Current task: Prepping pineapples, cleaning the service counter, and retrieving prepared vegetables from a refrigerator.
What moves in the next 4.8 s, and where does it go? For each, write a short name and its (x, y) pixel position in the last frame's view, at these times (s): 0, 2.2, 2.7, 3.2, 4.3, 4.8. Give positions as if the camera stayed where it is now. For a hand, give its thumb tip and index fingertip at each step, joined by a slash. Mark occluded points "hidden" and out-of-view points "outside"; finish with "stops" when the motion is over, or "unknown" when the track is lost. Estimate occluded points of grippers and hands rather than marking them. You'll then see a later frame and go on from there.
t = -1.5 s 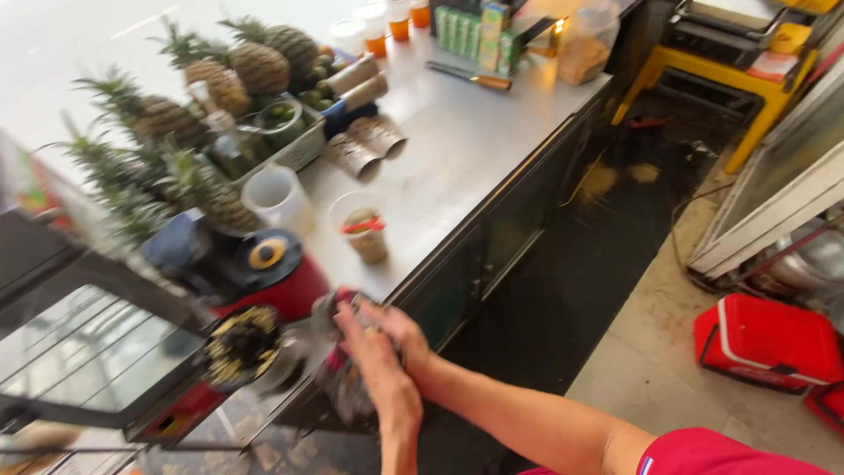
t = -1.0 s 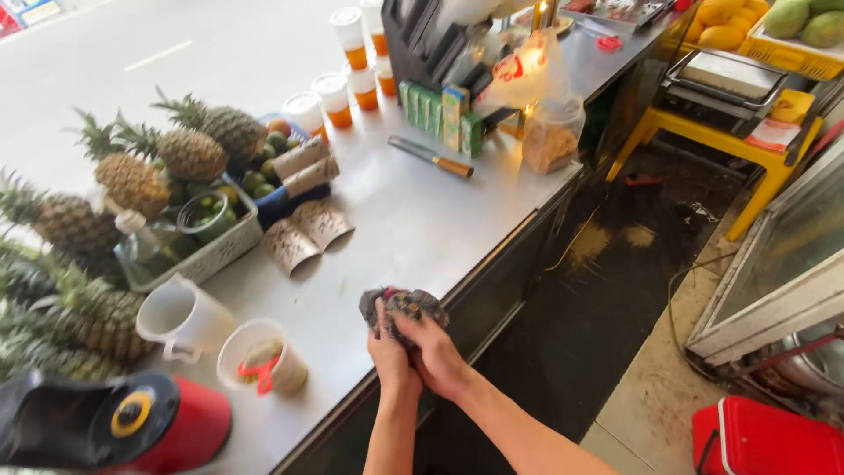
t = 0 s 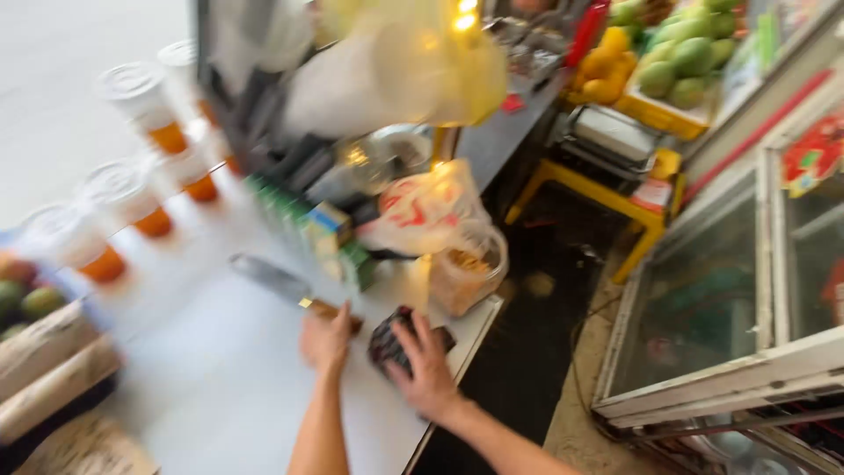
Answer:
dark patterned cleaning cloth: (406, 340) (148, 293) (241, 412) (285, 309) (336, 395) (326, 398)
knife with wooden handle: (297, 293) hidden hidden outside (270, 304) (270, 304)
right hand: (394, 364)/(399, 325) (146, 318)/(124, 307) (248, 440)/(222, 432) (285, 329)/(271, 310) (354, 395)/(333, 377) (342, 401)/(326, 379)

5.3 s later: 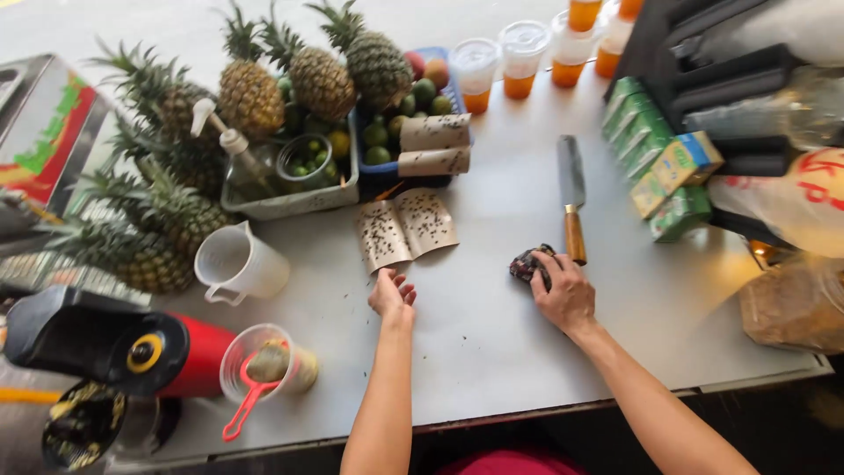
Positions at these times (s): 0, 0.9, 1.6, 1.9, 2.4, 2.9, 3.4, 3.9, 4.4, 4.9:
dark patterned cleaning cloth: (533, 265) (518, 258) (513, 259) (514, 256) (516, 256) (482, 212) (347, 326) (534, 318) (303, 343) (488, 268)
flypaper sheet densely covered with flies: (405, 228) (376, 213) (332, 155) (330, 149) (337, 154) stops
clear plastic cup with red strainer: (268, 365) (268, 365) (268, 365) (268, 365) (268, 365) (268, 365) (268, 365) (245, 379) outside (301, 289)
left hand: (390, 270)/(395, 271) (367, 243)/(365, 235) (310, 172)/(308, 166) (310, 172)/(309, 168) (298, 181)/(306, 179) (348, 367)/(351, 359) (306, 403)/(202, 423) (294, 387)/(189, 396) (227, 472)/outside (325, 300)/(249, 293)
right hand: (534, 275)/(532, 254) (522, 263)/(521, 245) (519, 265)/(517, 247) (520, 265)/(519, 243) (520, 263)/(519, 244) (483, 225)/(481, 200) (362, 319)/(345, 301) (524, 338)/(531, 309) (323, 351)/(314, 319) (488, 267)/(489, 243)

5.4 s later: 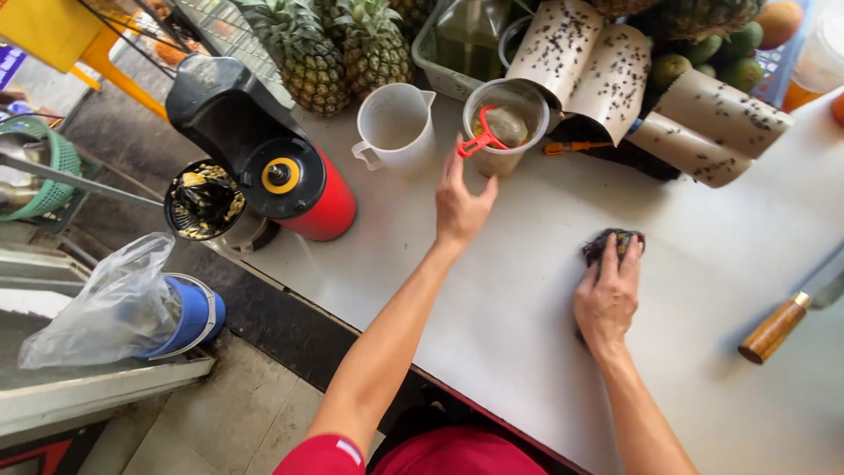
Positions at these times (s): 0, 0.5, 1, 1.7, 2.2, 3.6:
dark patterned cleaning cloth: (612, 248) (442, 169) (351, 140) (410, 283) (445, 272) (103, 301)
translucent plastic measuring jug: (397, 128) (355, 171) (209, 279) (396, 154) (413, 150) (413, 150)
left hand: (489, 182)/(452, 139) (370, 205)/(353, 198) (209, 318)/(188, 318) (410, 177)/(398, 170) (293, 322)/(305, 313) (74, 334)/(90, 318)
right hand: (590, 271)/(607, 241) (441, 193)/(433, 162) (363, 158)/(340, 135) (418, 279)/(395, 264) (448, 288)/(441, 260) (94, 289)/(76, 271)

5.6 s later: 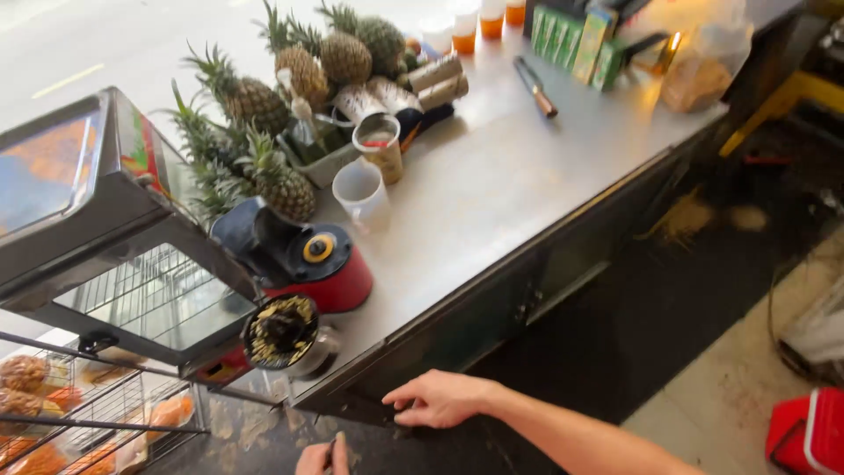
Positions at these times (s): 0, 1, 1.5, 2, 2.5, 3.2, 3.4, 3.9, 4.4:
dark patterned cleaning cloth: hidden (519, 191) (457, 215) (449, 206) stops
curled flypaper sheet with fewer flies: (438, 82) (438, 82) (438, 82) (447, 77) (472, 52) (455, 59) (446, 67) stops
left hand: (371, 415)/(368, 425) (503, 170)/(504, 174) (451, 210)/(421, 209) (468, 143)/(450, 141) (478, 91)/(469, 87) (447, 97)/(443, 98) (434, 102)/(431, 106) (448, 101)/(448, 106) (458, 190)/(454, 194)
right hand: (405, 417)/(390, 398) (586, 143)/(571, 148) (485, 68)/(480, 72) (466, 50)/(461, 56) (502, 34)/(500, 36) (482, 50)/(478, 51) (472, 57)/(469, 59) (480, 59)/(474, 61) (470, 141)/(461, 142)

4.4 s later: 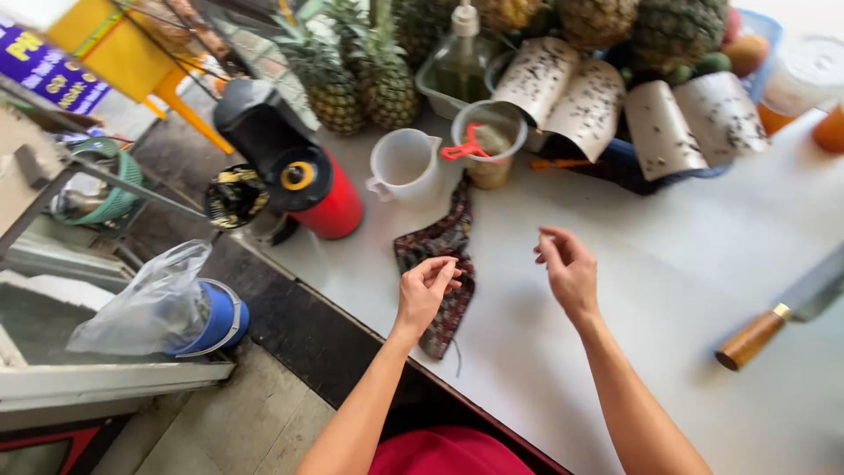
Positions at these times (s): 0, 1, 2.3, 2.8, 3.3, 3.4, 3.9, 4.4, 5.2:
dark patterned cleaning cloth: (438, 270) (148, 335) (487, 384) hidden hidden hidden hidden hidden hidden
left hand: (449, 264)/(453, 261) (66, 329)/(85, 317) (482, 382)/(503, 384) unknown
right hand: (541, 241)/(539, 229) (173, 314)/(187, 308) (504, 399)/(530, 375) outside/(603, 464) outside outside outside outside unknown

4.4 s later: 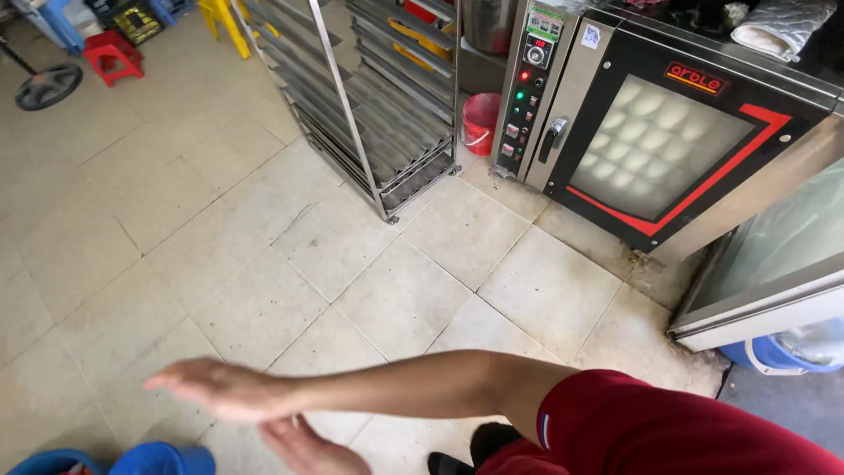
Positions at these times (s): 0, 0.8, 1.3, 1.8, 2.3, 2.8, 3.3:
left hand: (294, 394)/(268, 386) (117, 98)/(95, 97) outside outside outside outside outside
right hand: (186, 372)/(159, 378) outside outside outside outside outside outside

